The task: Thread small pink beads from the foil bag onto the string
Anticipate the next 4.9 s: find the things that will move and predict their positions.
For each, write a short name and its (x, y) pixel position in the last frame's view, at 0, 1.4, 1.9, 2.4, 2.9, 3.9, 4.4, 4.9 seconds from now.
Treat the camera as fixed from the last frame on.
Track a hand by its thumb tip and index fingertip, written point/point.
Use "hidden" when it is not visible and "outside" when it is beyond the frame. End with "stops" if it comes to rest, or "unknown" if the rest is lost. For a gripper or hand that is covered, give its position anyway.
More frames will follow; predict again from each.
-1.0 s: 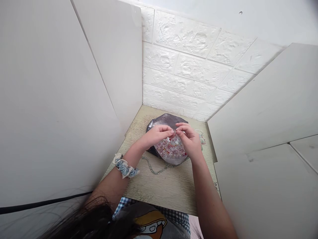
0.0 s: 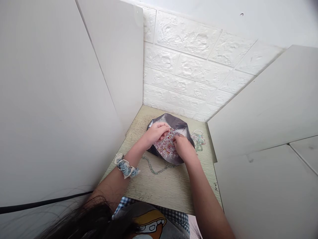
left hand: (170, 130)/(168, 132) (175, 131)/(174, 136) (175, 131)/(175, 135) (174, 131)/(175, 135) (176, 132)/(176, 135) (169, 122)/(169, 126) (170, 123)/(169, 127) (167, 129)/(168, 132)
right hand: (176, 141)/(173, 143) (176, 131)/(175, 130) (176, 132)/(174, 130) (175, 133)/(172, 132) (177, 132)/(174, 132) (173, 134)/(168, 132) (174, 138)/(171, 140) (173, 137)/(171, 138)

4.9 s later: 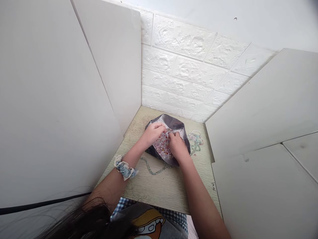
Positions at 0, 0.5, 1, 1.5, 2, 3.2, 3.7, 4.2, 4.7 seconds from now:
left hand: (165, 130)/(165, 133) (170, 130)/(168, 134) (172, 131)/(173, 135) (173, 132)/(173, 135) (172, 131)/(172, 136) (171, 128)/(170, 132) (173, 130)/(171, 134) stops
right hand: (171, 138)/(169, 139) (175, 131)/(172, 132) (174, 131)/(173, 131) (173, 131)/(173, 131) (172, 132)/(171, 132) (171, 142)/(168, 145) (169, 142)/(167, 144) (169, 143)/(167, 145) (178, 130)/(175, 130)

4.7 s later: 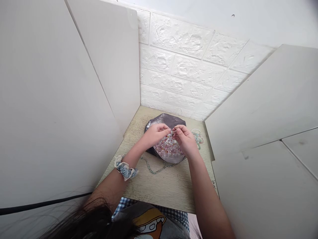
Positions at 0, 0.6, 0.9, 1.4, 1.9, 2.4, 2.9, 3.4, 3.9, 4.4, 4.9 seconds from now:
right hand: (177, 129)/(175, 129) (175, 131)/(173, 130) (174, 131)/(172, 130) (174, 131)/(171, 129) (173, 131)/(172, 130) (172, 131)/(171, 130) (172, 132)/(170, 130) (171, 133)/(170, 135) (175, 131)/(172, 133) (171, 138)/(168, 142) (168, 142)/(165, 142)

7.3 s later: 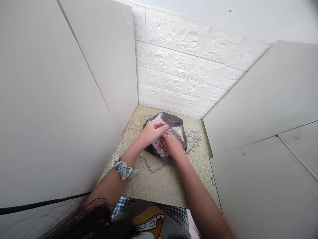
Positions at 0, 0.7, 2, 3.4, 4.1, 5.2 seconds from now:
left hand: (169, 127)/(169, 131) (169, 127)/(168, 131) (167, 132)/(166, 137) (167, 131)/(167, 137) (172, 131)/(170, 137) (171, 130)/(171, 134)
right hand: (162, 137)/(161, 138) (161, 139)/(159, 140) (169, 131)/(169, 130) (168, 132)/(167, 131) (172, 130)/(171, 133) (175, 151)/(172, 156)

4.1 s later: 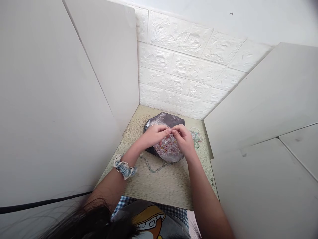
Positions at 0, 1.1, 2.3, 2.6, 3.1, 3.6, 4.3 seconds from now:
right hand: (173, 130)/(172, 134) (175, 152)/(173, 156) (177, 143)/(169, 138) (177, 143)/(172, 145) (176, 146)/(174, 151) (175, 136)/(174, 140) (174, 131)/(174, 129)

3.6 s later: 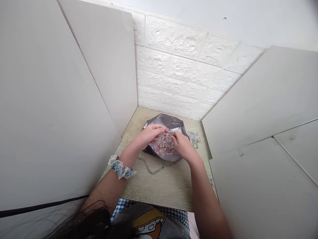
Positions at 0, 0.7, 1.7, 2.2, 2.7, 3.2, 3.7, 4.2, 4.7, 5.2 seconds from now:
left hand: (167, 129)/(168, 134) (169, 134)/(172, 138) (167, 135)/(168, 141) (167, 135)/(168, 141) (166, 135)/(168, 140) (166, 134)/(164, 141) (169, 132)/(169, 139) (162, 121)/(174, 133) (163, 121)/(175, 136) (163, 121)/(171, 139)
right hand: (173, 137)/(172, 141) (173, 132)/(172, 130) (170, 133)/(168, 132) (170, 134)/(168, 132) (171, 133)/(169, 132) (170, 135)/(167, 133) (171, 134)/(170, 136) (175, 132)/(172, 134) (179, 128)/(177, 129) (188, 125)/(185, 128)

